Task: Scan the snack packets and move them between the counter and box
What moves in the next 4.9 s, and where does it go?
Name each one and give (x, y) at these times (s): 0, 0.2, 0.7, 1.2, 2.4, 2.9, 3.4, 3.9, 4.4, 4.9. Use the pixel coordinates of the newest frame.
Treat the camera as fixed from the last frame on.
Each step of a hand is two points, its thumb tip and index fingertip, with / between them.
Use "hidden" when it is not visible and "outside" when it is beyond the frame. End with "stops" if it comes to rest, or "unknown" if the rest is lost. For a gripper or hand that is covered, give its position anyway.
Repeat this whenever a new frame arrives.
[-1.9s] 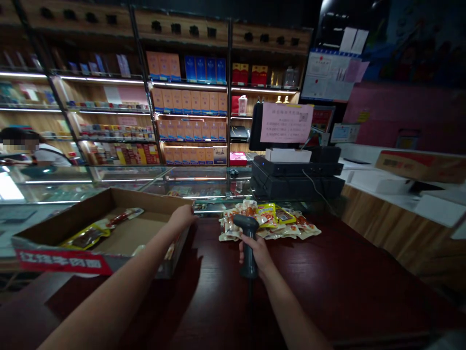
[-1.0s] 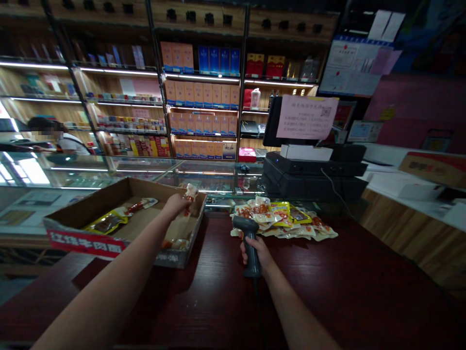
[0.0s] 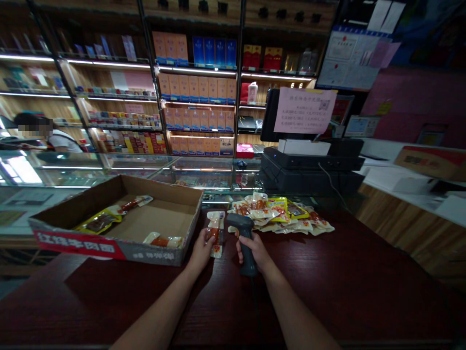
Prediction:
gray handheld barcode scanner: (245, 241) (245, 241) (245, 241) (279, 228) (296, 237) (244, 236) (245, 241) (243, 241) (249, 237) (246, 239)
white and orange snack packet: (215, 234) (215, 234) (215, 234) (239, 216) (261, 205) stops
white and orange snack packet: (162, 241) (162, 241) (162, 241) (162, 241) (162, 241) (162, 241) (166, 222) (171, 204) (212, 221) (212, 222)
left hand: (215, 236)/(213, 231) (215, 236)/(214, 232) (216, 236)/(213, 231) (244, 221)/(239, 214) (256, 201)/(249, 200) (159, 236)/(155, 231) unknown
right hand: (239, 236)/(237, 236) (239, 235)/(238, 236) (240, 236)/(236, 234) (273, 220)/(270, 222) (291, 227)/(285, 227) (239, 228)/(236, 229) (240, 234)/(236, 233) (239, 236)/(233, 236) (245, 232)/(240, 231) (241, 235)/(238, 234)

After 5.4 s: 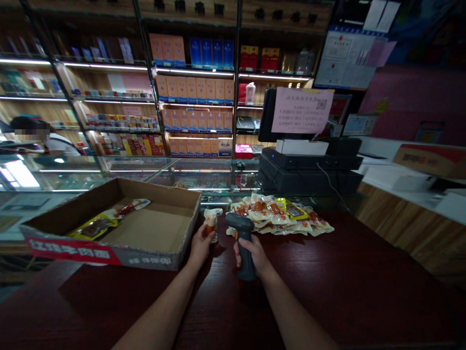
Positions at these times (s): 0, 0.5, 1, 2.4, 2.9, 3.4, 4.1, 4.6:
gray handheld barcode scanner: (244, 243) (259, 235) (307, 238) (242, 240) (241, 241) (243, 241) (249, 238) (243, 243)
white and orange snack packet: (210, 226) (218, 221) (262, 204) stops
white and orange snack packet: (127, 209) (127, 209) (127, 209) (124, 208) (193, 222) (197, 212) (215, 223) (210, 232)
yellow snack packet: (94, 227) (94, 227) (94, 227) (80, 234) (154, 237) stops
left hand: (215, 230)/(211, 225) (221, 224)/(217, 218) (265, 209)/(262, 201) (124, 221)/(125, 213) unknown
right hand: (240, 238)/(236, 237) (253, 227)/(251, 229) (300, 230)/(294, 228) (235, 233)/(235, 234) (235, 235)/(234, 235) (237, 235)/(236, 234) (245, 232)/(242, 236) (237, 238)/(235, 236)

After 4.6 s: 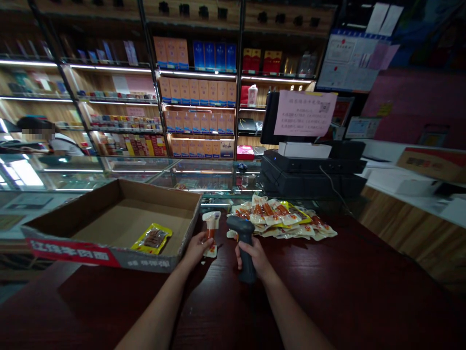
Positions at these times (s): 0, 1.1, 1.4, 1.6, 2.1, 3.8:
gray handheld barcode scanner: (245, 246) (259, 236) (287, 234) (290, 236) (282, 239) (248, 246)
white and orange snack packet: (211, 234) (222, 221) (237, 214) (241, 211) (245, 214) hidden
yellow snack packet: (153, 239) (153, 239) (153, 239) (153, 239) (153, 239) (211, 228)
left hand: (215, 239)/(214, 236) (225, 224)/(218, 219) (239, 214)/(232, 213) (245, 214)/(239, 210) (240, 209)/(240, 204) (209, 228)/(205, 218)
right hand: (239, 241)/(237, 239) (252, 227)/(251, 229) (280, 224)/(278, 225) (283, 227)/(280, 228) (274, 230)/(272, 230) (245, 242)/(239, 238)

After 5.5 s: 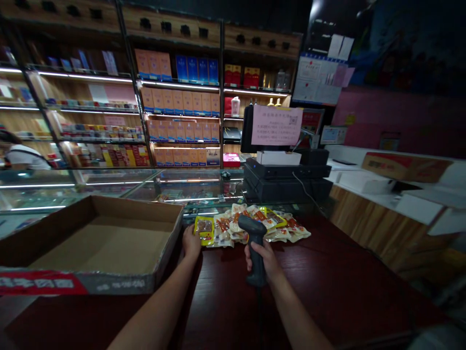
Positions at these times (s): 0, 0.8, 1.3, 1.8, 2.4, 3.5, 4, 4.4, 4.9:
gray handheld barcode scanner: (256, 247) (247, 259) (249, 258) (249, 258) (228, 271) (222, 275) (212, 269) (177, 270) (202, 268)
white and orange snack packet: (222, 225) (222, 225) (222, 225) (215, 227) (206, 230) (209, 237) (190, 221) (142, 230) (148, 243)
right hand: (250, 241)/(246, 240) (245, 254)/(238, 251) (248, 252)/(239, 249) (247, 252)/(240, 250) (221, 275)/(219, 267) (212, 271)/(215, 268) (204, 264)/(203, 260) (165, 266)/(167, 262) (192, 262)/(191, 258)

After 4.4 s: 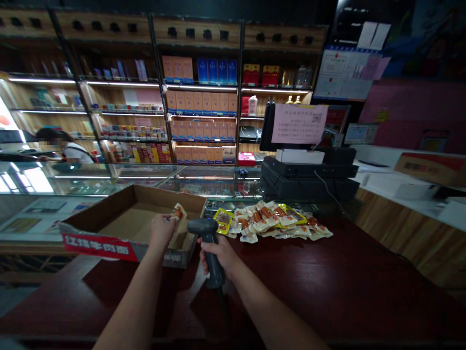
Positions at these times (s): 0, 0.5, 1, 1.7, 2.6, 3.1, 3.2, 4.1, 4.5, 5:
gray handheld barcode scanner: (210, 249) (230, 249) (267, 250) (261, 256) (257, 254) (218, 245) (213, 248) (254, 243) stops
white and orange snack packet: (177, 214) (181, 225) (186, 237) stops
white and orange snack packet: (244, 224) (244, 224) (244, 224) (240, 219) (234, 215) (166, 214) (171, 219) (190, 226) stops
left hand: (176, 217)/(172, 218) (195, 212)/(194, 210) (248, 236)/(245, 241) (229, 232)/(228, 232) (222, 228)/(221, 230) (167, 222)/(163, 222) (165, 223)/(161, 221) (221, 223)/(213, 226) (210, 221)/(209, 223) (210, 222)/(208, 222)
right hand: (201, 243)/(200, 242) (223, 243)/(220, 240) (262, 246)/(258, 245) (257, 254)/(252, 251) (252, 249)/(247, 247) (211, 242)/(207, 238) (207, 245)/(203, 240) (251, 239)/(246, 237) stops

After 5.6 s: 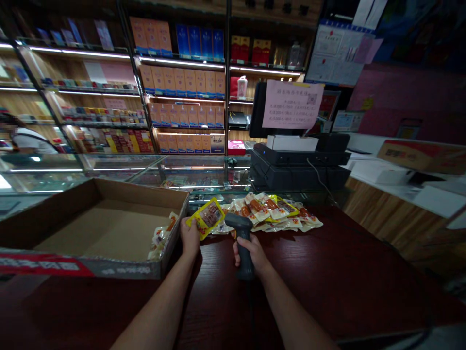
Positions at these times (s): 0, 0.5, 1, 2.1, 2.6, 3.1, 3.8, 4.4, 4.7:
gray handheld barcode scanner: (243, 243) (224, 238) (176, 250) (241, 238) (239, 241) (238, 242) (239, 245) stops
yellow snack packet: (208, 218) (177, 205) (134, 243) stops
white and orange snack packet: hidden (198, 224) (198, 224) (201, 216) (204, 225) (203, 224) (199, 242) (200, 242) (203, 240)
left hand: (194, 219)/(193, 219) (162, 210)/(158, 201) (114, 228)/(102, 210) (200, 221)/(199, 221) (205, 228)/(200, 231) (209, 225)/(202, 222) (205, 226)/(204, 226) (203, 227)/(200, 232) (206, 225)/(206, 226)
right hand: (238, 237)/(235, 235) (216, 232)/(215, 233) (164, 247)/(165, 244) (236, 233)/(233, 234) (233, 235)/(232, 237) (233, 235)/(229, 235) (231, 244)/(230, 241) stops

